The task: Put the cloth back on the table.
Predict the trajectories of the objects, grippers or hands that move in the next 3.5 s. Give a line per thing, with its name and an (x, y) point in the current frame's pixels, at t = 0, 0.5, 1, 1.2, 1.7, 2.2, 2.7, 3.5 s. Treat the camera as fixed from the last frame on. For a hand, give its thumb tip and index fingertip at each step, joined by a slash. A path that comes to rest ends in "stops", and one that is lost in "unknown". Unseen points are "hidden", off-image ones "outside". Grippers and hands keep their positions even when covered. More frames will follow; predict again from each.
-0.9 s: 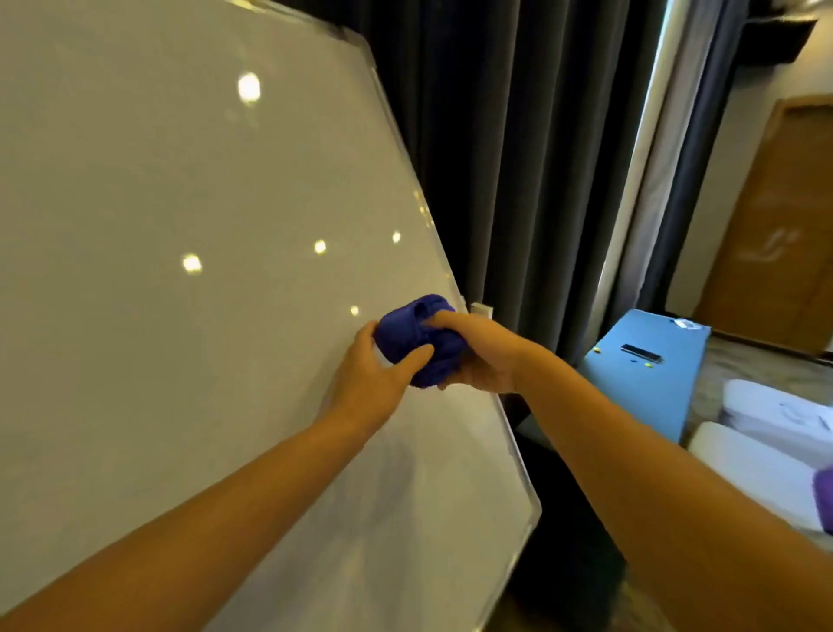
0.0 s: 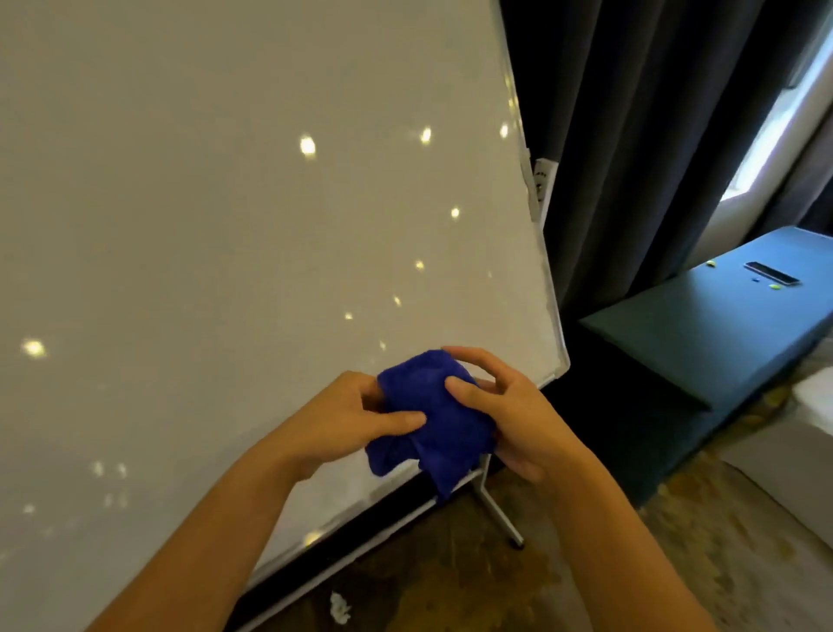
blue cloth: (433, 417) (727, 506) (744, 364) (735, 322) (771, 283) (759, 295) (715, 363) (700, 368)
left hand: (424, 410)/(426, 404) (716, 445)/(744, 448) (757, 336)/(761, 334) (687, 323)/(686, 315) (778, 260)/(773, 256) (740, 294)/(732, 291) (727, 386)/(715, 383) (685, 368)/(679, 382)
right hand: (443, 377)/(439, 355) (796, 455)/(726, 461) (774, 369)/(780, 371) (796, 307)/(811, 308) (754, 246)/(746, 262) (760, 273)/(754, 272) (755, 371)/(737, 373) (720, 364)/(699, 358)

